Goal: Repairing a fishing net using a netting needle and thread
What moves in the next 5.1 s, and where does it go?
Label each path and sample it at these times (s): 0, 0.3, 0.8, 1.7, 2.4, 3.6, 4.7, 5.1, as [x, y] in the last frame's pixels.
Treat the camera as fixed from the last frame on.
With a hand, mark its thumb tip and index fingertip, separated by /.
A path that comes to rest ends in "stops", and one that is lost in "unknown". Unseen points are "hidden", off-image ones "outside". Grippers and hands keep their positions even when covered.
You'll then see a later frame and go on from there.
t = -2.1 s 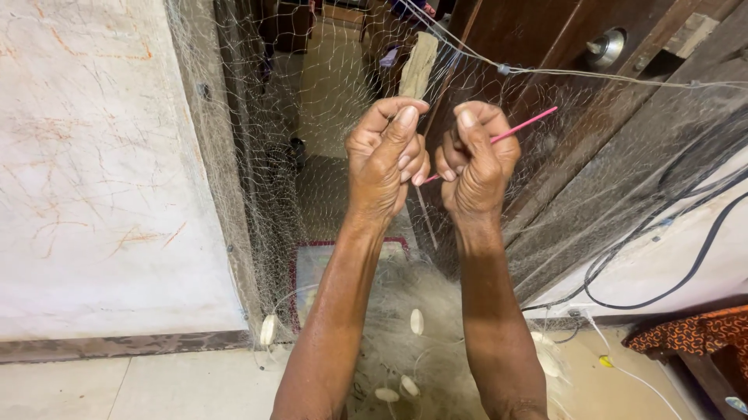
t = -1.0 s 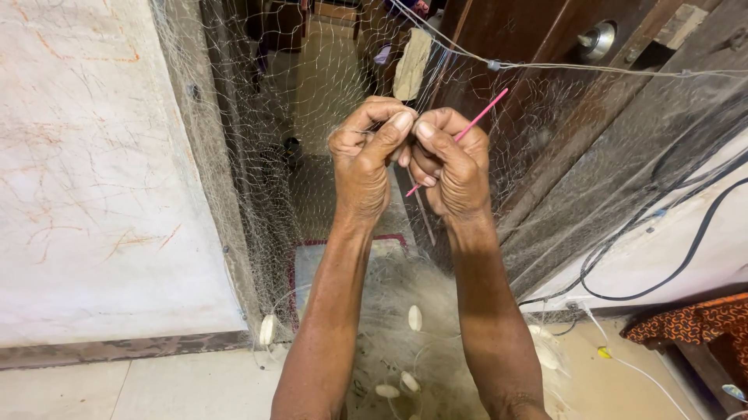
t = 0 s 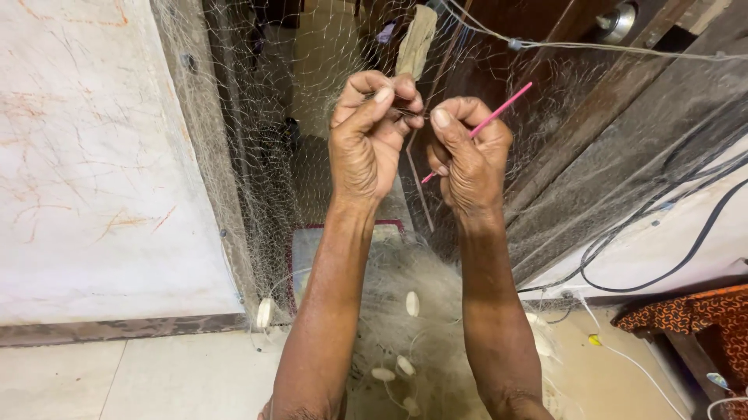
pink netting needle: [477, 131] [483, 129] [481, 120] [483, 101] [492, 103] [468, 129] [478, 153] [486, 150]
left hand: [388, 97]/[384, 89] [396, 93]/[396, 82] [428, 97]/[429, 84] [407, 98]/[416, 102] [409, 100]/[420, 103] [413, 105]/[424, 107] [397, 111]/[409, 111] [383, 92]/[390, 93]
right hand: [441, 117]/[441, 118] [453, 113]/[454, 113] [449, 103]/[448, 100] [454, 80]/[449, 70] [457, 87]/[457, 82] [422, 125]/[423, 109] [443, 134]/[444, 136] [446, 130]/[450, 134]

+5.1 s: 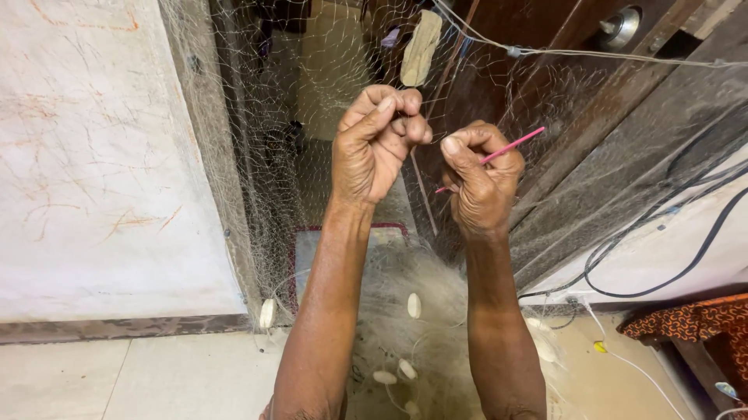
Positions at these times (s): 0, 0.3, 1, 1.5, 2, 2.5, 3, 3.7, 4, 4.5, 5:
pink netting needle: [490, 159] [491, 160] [490, 157] [494, 156] [494, 157] [495, 156] [498, 157] [493, 162] [502, 160] [494, 155] [503, 177]
left hand: [389, 102]/[395, 103] [425, 119]/[428, 104] [425, 124]/[429, 121] [438, 136]/[441, 134] [425, 125]/[431, 122] [431, 133]/[431, 134] [426, 128]/[424, 123] [418, 127]/[418, 115] [416, 120]/[422, 111] [427, 115]/[428, 109] [416, 111]/[422, 110]
right hand: [450, 139]/[455, 143] [449, 140]/[453, 143] [450, 137]/[452, 144] [453, 134]/[457, 143] [454, 137]/[457, 146] [455, 138]/[458, 146] [456, 141]/[460, 147] [454, 144]/[460, 150] [463, 144]/[464, 147] [458, 139]/[460, 141] [505, 170]/[482, 157]

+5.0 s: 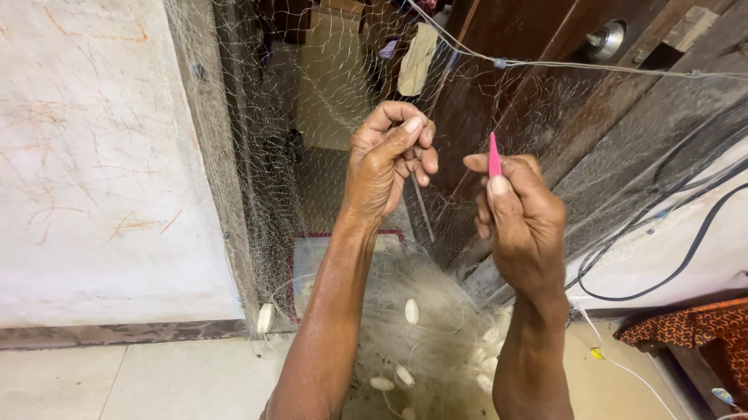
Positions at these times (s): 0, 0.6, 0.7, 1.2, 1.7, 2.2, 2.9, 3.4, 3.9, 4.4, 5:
pink netting needle: [497, 184] [478, 174] [478, 173] [472, 169] [463, 159] [447, 145] [591, 125] [469, 192] [488, 209] [508, 183] [511, 168]
thin nylon thread: hidden hidden hidden hidden hidden hidden [466, 170] [435, 155] [443, 154] [452, 139] [448, 141]
left hand: [413, 121]/[419, 120] [418, 126]/[424, 125] [419, 126]/[425, 124] [422, 125]/[426, 124] [428, 129]/[433, 124] [430, 136]/[433, 131] [421, 138]/[427, 130] [422, 137]/[427, 130] [414, 136]/[421, 131] [420, 141]/[425, 134] [429, 151]/[430, 144]
right hand: [499, 178]/[476, 166] [470, 163]/[467, 158] [470, 161]/[466, 156] [464, 163]/[465, 151] [444, 140]/[463, 121] [433, 121]/[431, 118] [580, 104]/[597, 96] [413, 194]/[428, 166] [462, 173]/[453, 184] [482, 144]/[468, 162] [471, 140]/[464, 150]

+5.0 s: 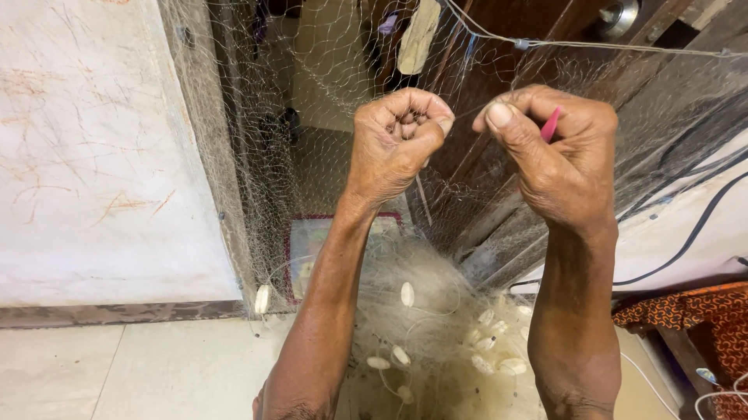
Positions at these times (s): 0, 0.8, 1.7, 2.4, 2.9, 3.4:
pink netting needle: [535, 146] [520, 228] [401, 338] [374, 361] [364, 372] [362, 368]
nylon fishing net with floats: [414, 155] [427, 153] [430, 152] [421, 151] [416, 157] [415, 154]
thin nylon thread: [465, 115] [452, 162] [376, 220] [368, 227] [360, 244] [359, 250]
right hand: [492, 115]/[483, 126] [464, 197]/[457, 205] [339, 303]/[337, 291] [312, 356]/[300, 345] [287, 394]/[286, 386] [305, 409]/[292, 399]

